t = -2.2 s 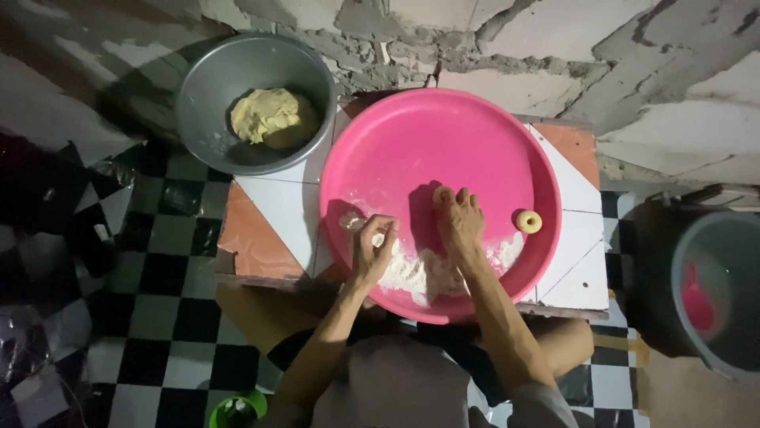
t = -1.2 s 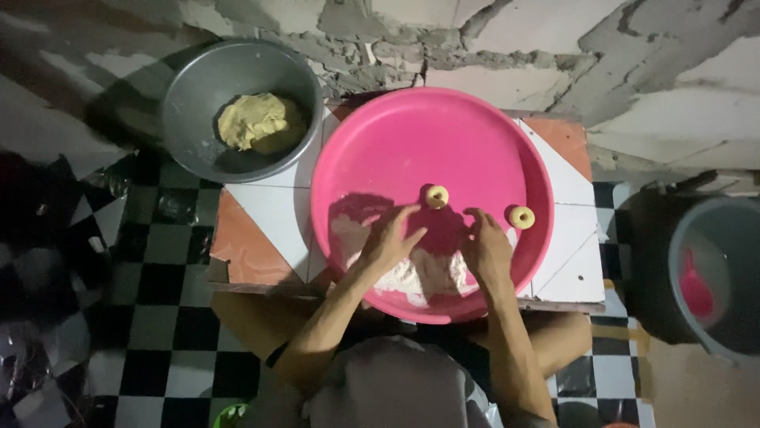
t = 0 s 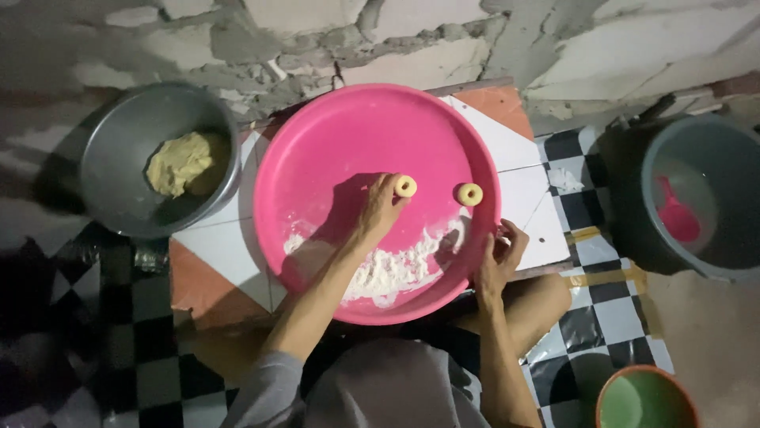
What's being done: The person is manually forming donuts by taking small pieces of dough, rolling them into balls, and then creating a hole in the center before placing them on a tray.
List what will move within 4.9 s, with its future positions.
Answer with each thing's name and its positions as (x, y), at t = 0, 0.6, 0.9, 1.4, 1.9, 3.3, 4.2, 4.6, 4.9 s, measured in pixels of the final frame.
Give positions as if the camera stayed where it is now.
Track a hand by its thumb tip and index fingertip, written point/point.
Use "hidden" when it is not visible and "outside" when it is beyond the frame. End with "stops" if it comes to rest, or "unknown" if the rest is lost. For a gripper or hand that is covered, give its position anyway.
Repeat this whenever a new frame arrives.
ring-shaped dough donut: (405, 187) (466, 168) (473, 168) (472, 169) (451, 173) stops
small piece of dough: hidden hidden hidden hidden hidden hidden (72, 151) (95, 155) (120, 159)
left hand: (410, 200)/(404, 180) (465, 183)/(459, 161) (458, 181)/(462, 163) (458, 177)/(464, 162) (403, 194)/(407, 187) (132, 167)/(138, 154) (53, 145)/(52, 138) (105, 145)/(92, 144) (109, 153)/(125, 149)
right hand: (487, 236)/(499, 222) (494, 238)/(501, 224) (495, 238)/(501, 223) (492, 237)/(498, 222) (482, 233)/(486, 222) (197, 151)/(205, 148) (187, 133)/(194, 138) (191, 159)/(202, 152) (195, 161)/(201, 155)

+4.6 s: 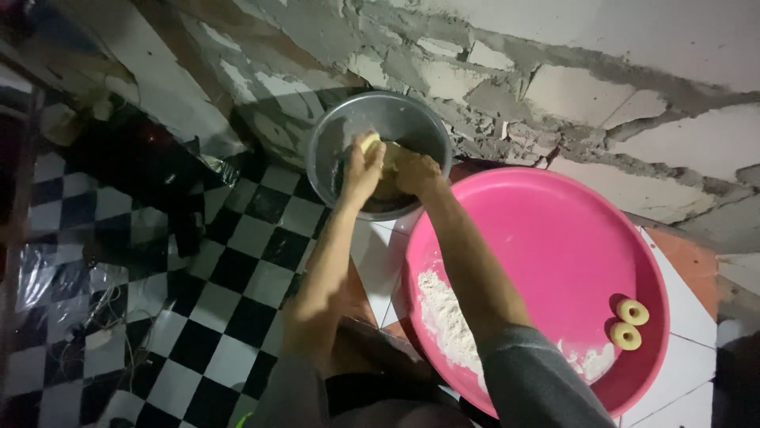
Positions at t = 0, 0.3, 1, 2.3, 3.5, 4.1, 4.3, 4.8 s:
small piece of dough: (369, 144) (379, 154) (395, 178) (504, 263) (533, 277) (490, 254) (482, 254) (514, 267)
left hand: (388, 143)/(368, 135) (379, 147)/(384, 148) (387, 162)/(387, 148) (507, 257)/(508, 272) (542, 282)/(540, 263) (507, 248)/(496, 255) (500, 246)/(489, 241) (525, 261)/(525, 253)
right hand: (397, 173)/(404, 171) (408, 178)/(412, 175) (431, 197)/(424, 181) (560, 280)/(533, 260) (537, 277)/(519, 293) (538, 280)/(530, 261) (541, 277)/(528, 262) (519, 281)/(520, 253)

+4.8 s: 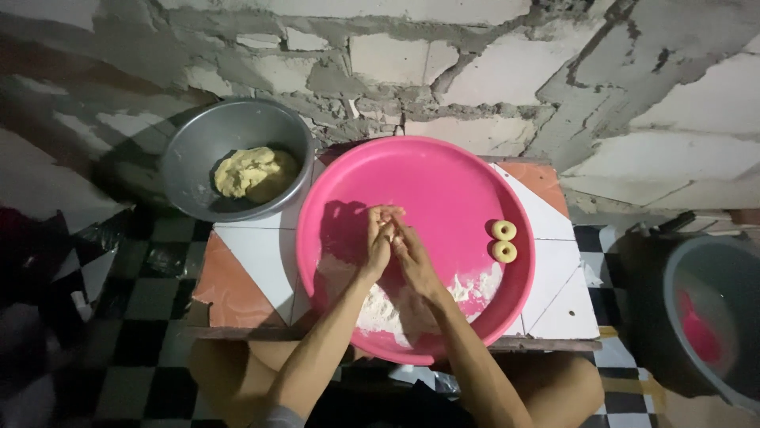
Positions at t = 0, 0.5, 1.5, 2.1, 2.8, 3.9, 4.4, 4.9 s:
small piece of dough: (388, 228) (405, 231) (383, 240) (394, 237) (377, 232) (408, 235) (378, 244) (417, 222)
left hand: (396, 220)/(394, 213) (408, 228)/(412, 208) (379, 226)/(366, 228) (384, 228)/(399, 217) (377, 224)/(385, 236) (416, 245)/(416, 226) (368, 219)/(377, 227) (401, 238)/(414, 224)
right hand: (395, 239)/(391, 214) (401, 235)/(392, 240) (414, 230)/(398, 253) (385, 242)/(382, 243) (410, 230)/(397, 236) (425, 222)/(406, 231) (405, 232)/(397, 224) (417, 228)/(414, 214)

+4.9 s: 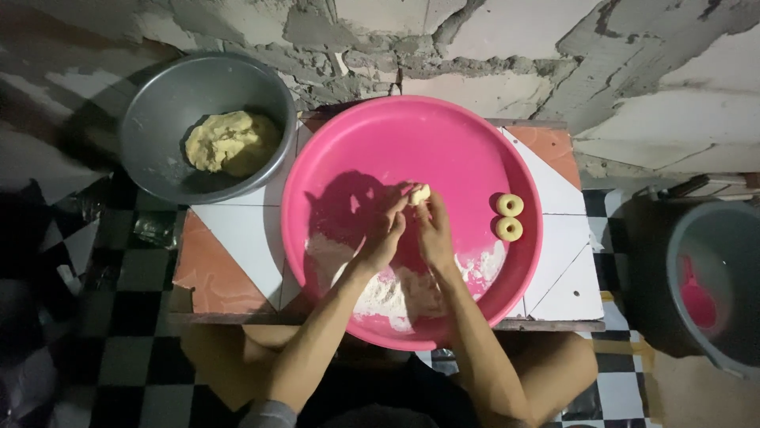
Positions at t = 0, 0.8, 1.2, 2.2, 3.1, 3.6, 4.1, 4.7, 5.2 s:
small piece of dough: (419, 194) (379, 210) (373, 210) (418, 209) (385, 219) (387, 218) (401, 210) (371, 216) (399, 205)
left hand: (400, 213)/(415, 196) (380, 203)/(389, 203) (365, 191)/(372, 199) (427, 230)/(427, 202) (381, 197)/(378, 195) (366, 199)/(390, 184) (405, 210)/(414, 204) (356, 193)/(371, 214) (393, 187)/(400, 194)
right hand: (419, 201)/(416, 185) (424, 201)/(400, 213) (399, 209)/(391, 192) (422, 200)/(409, 219) (386, 224)/(384, 201) (383, 230)/(382, 205) (420, 195)/(397, 230) (387, 225)/(386, 207) (389, 216)/(396, 193)

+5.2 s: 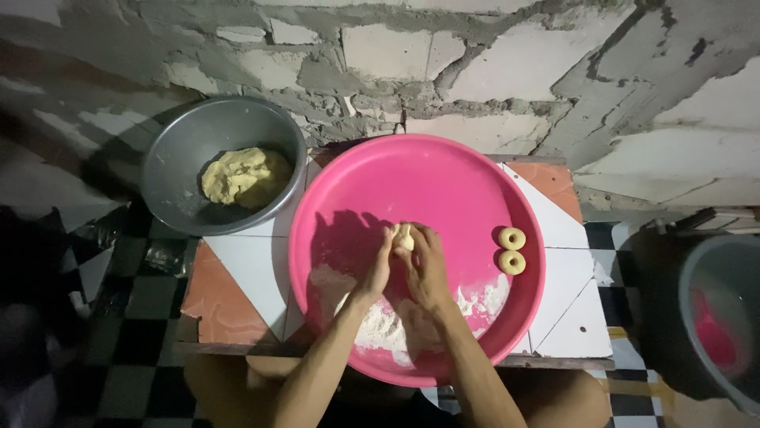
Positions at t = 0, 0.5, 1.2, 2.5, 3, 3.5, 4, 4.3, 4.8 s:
small piece of dough: (404, 238) (412, 237) (397, 242) (416, 239) (401, 231) (397, 232) (402, 228) (391, 235) (388, 234)
left hand: (397, 221)/(405, 227) (413, 246)/(414, 228) (403, 235)/(413, 248) (410, 255)/(412, 232) (400, 253)/(407, 239) (397, 232)/(395, 224) (403, 229)/(407, 229) (354, 232)/(373, 221) (239, 181)/(231, 171)
right hand: (394, 249)/(401, 226) (414, 233)/(403, 254) (410, 240)/(400, 229) (421, 234)/(412, 233) (419, 249)/(420, 237) (416, 254)/(417, 240) (415, 245)/(415, 223) (395, 246)/(398, 234) (394, 249)/(396, 243)

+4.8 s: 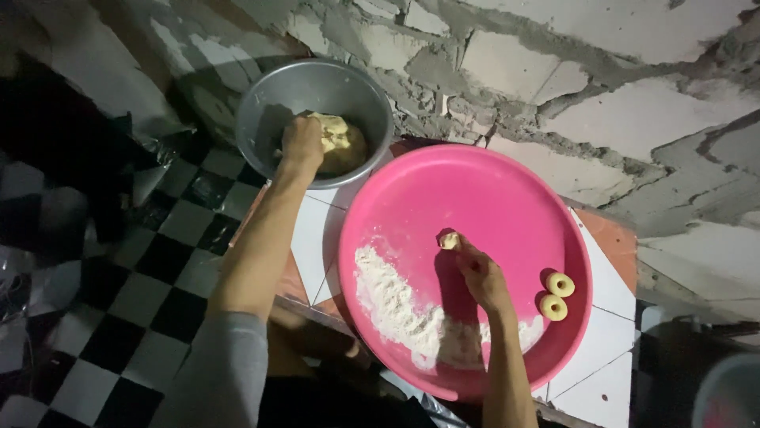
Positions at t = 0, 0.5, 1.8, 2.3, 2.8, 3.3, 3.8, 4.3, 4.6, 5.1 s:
small piece of dough: (449, 240) (448, 238) (459, 242) (450, 259) (461, 258) (464, 260) (466, 261) (463, 262) (460, 261) (456, 259)
left hand: (319, 145)/(315, 133) (301, 136)/(308, 133) (448, 246)/(450, 246) (438, 263)/(455, 244) (454, 258)/(461, 257) (435, 270)/(453, 261) (458, 258)/(462, 259) (465, 263)/(471, 262) (471, 252)/(470, 250) (451, 266)/(453, 263)
right hand: (451, 256)/(452, 252) (454, 259)/(453, 253) (466, 272)/(475, 244) (469, 271)/(460, 258) (464, 267)/(465, 263) (477, 279)/(471, 255) (481, 278)/(480, 256) (479, 275)/(478, 255) stops

